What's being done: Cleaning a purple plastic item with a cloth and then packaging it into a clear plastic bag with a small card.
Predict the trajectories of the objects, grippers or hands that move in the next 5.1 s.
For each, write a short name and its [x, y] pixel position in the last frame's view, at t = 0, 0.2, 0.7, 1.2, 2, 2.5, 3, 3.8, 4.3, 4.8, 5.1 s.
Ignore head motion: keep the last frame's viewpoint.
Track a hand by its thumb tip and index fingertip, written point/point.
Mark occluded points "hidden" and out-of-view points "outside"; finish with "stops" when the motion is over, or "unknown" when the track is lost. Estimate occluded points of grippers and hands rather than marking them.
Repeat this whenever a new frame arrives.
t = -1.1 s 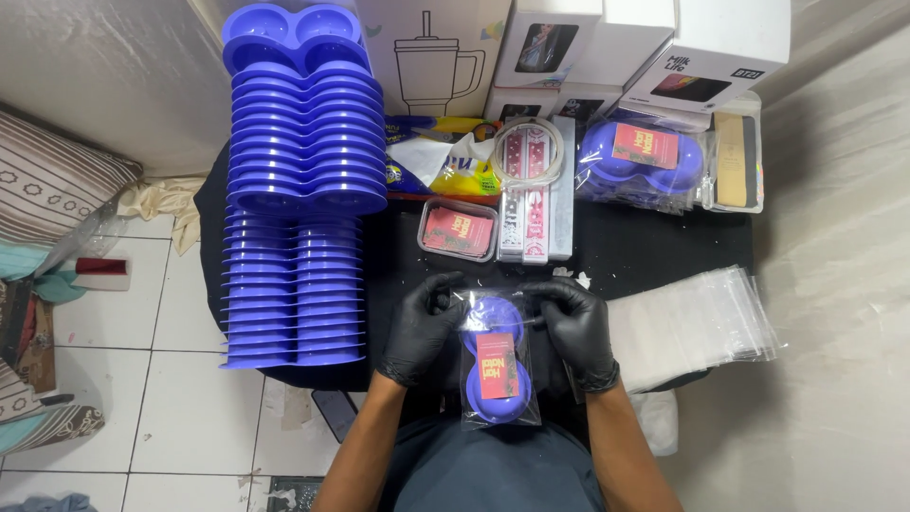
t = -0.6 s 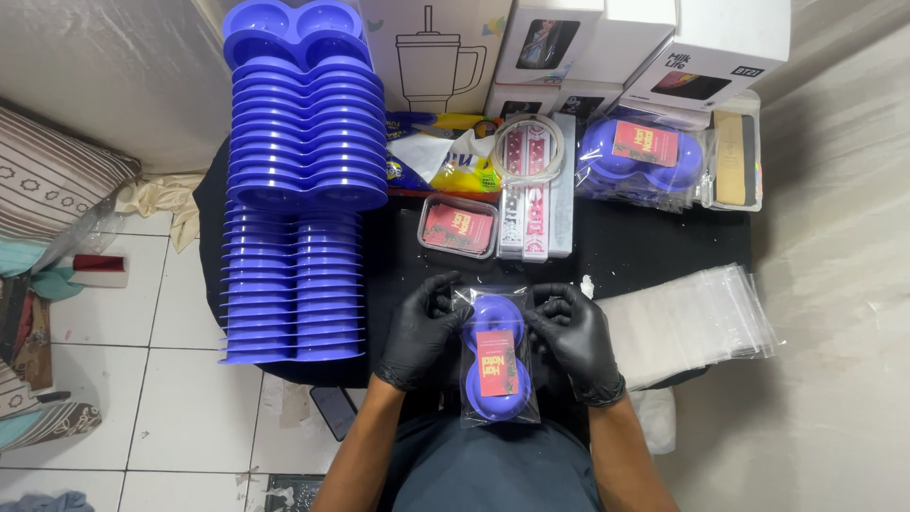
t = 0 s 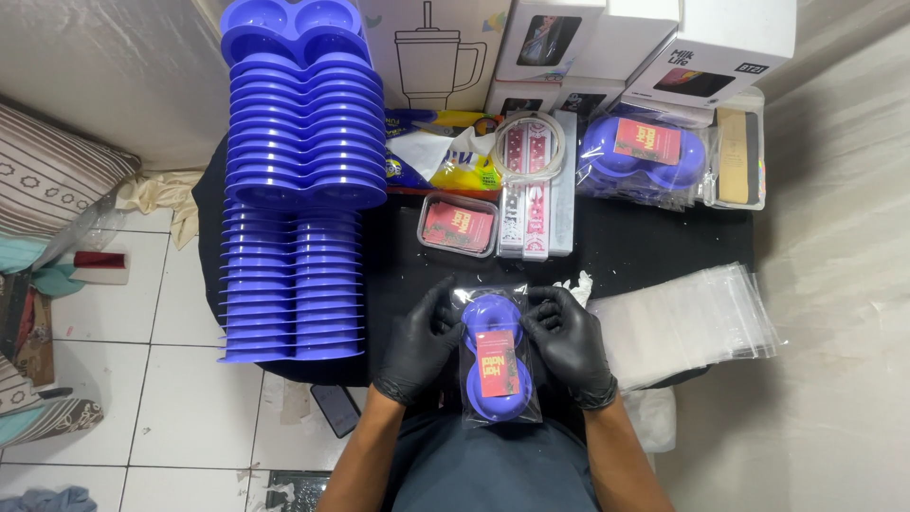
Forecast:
purple plastic double bowl in clear bag with red card: [496, 356] [495, 355] [496, 355] [496, 357] [497, 358] [496, 355] [500, 351] [546, 344] [662, 141] [653, 142] [653, 142]
left hand: [462, 328]/[454, 280] [459, 329]/[452, 283] [460, 328]/[439, 273] [462, 329]/[436, 270] [464, 332]/[443, 272] [441, 336]/[433, 293] [488, 394]/[471, 400] [481, 380]/[488, 354] [476, 341]/[469, 317] [479, 339]/[476, 322] [481, 338]/[478, 324]
right hand: [526, 319]/[529, 295] [526, 319]/[528, 292] [524, 321]/[535, 288] [524, 319]/[532, 289] [525, 322]/[530, 290] [552, 318]/[544, 291] [520, 348]/[526, 331] [564, 352]/[563, 346] [682, 162]/[672, 155] [668, 167]/[674, 202] [631, 185]/[666, 142]

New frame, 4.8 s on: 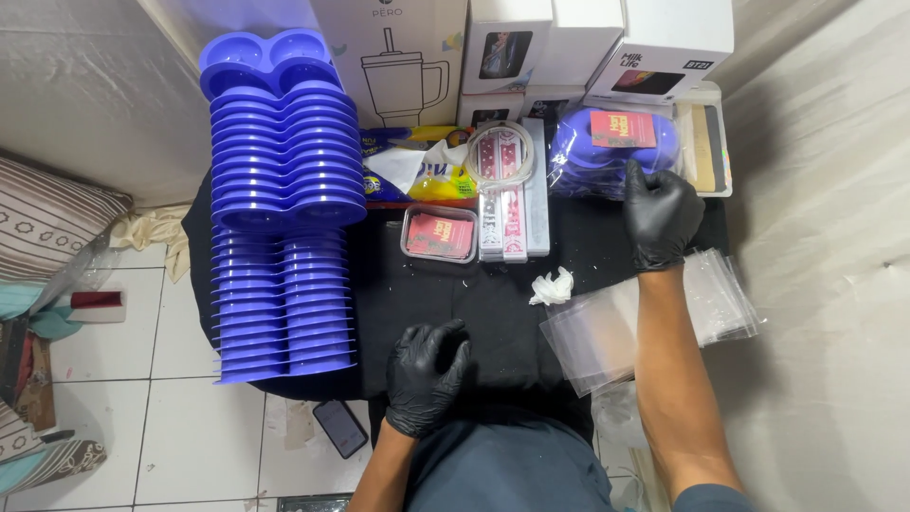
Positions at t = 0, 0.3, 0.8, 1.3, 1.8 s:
left hand: [464, 341]/[460, 324] [466, 340]/[462, 326] [467, 341]/[462, 328] [663, 322]/[651, 262] [689, 298]/[662, 256]
right hand: [632, 161]/[642, 195] [597, 182]/[623, 138] [610, 267]/[631, 233] [661, 344]/[724, 358] [624, 342]/[698, 338]

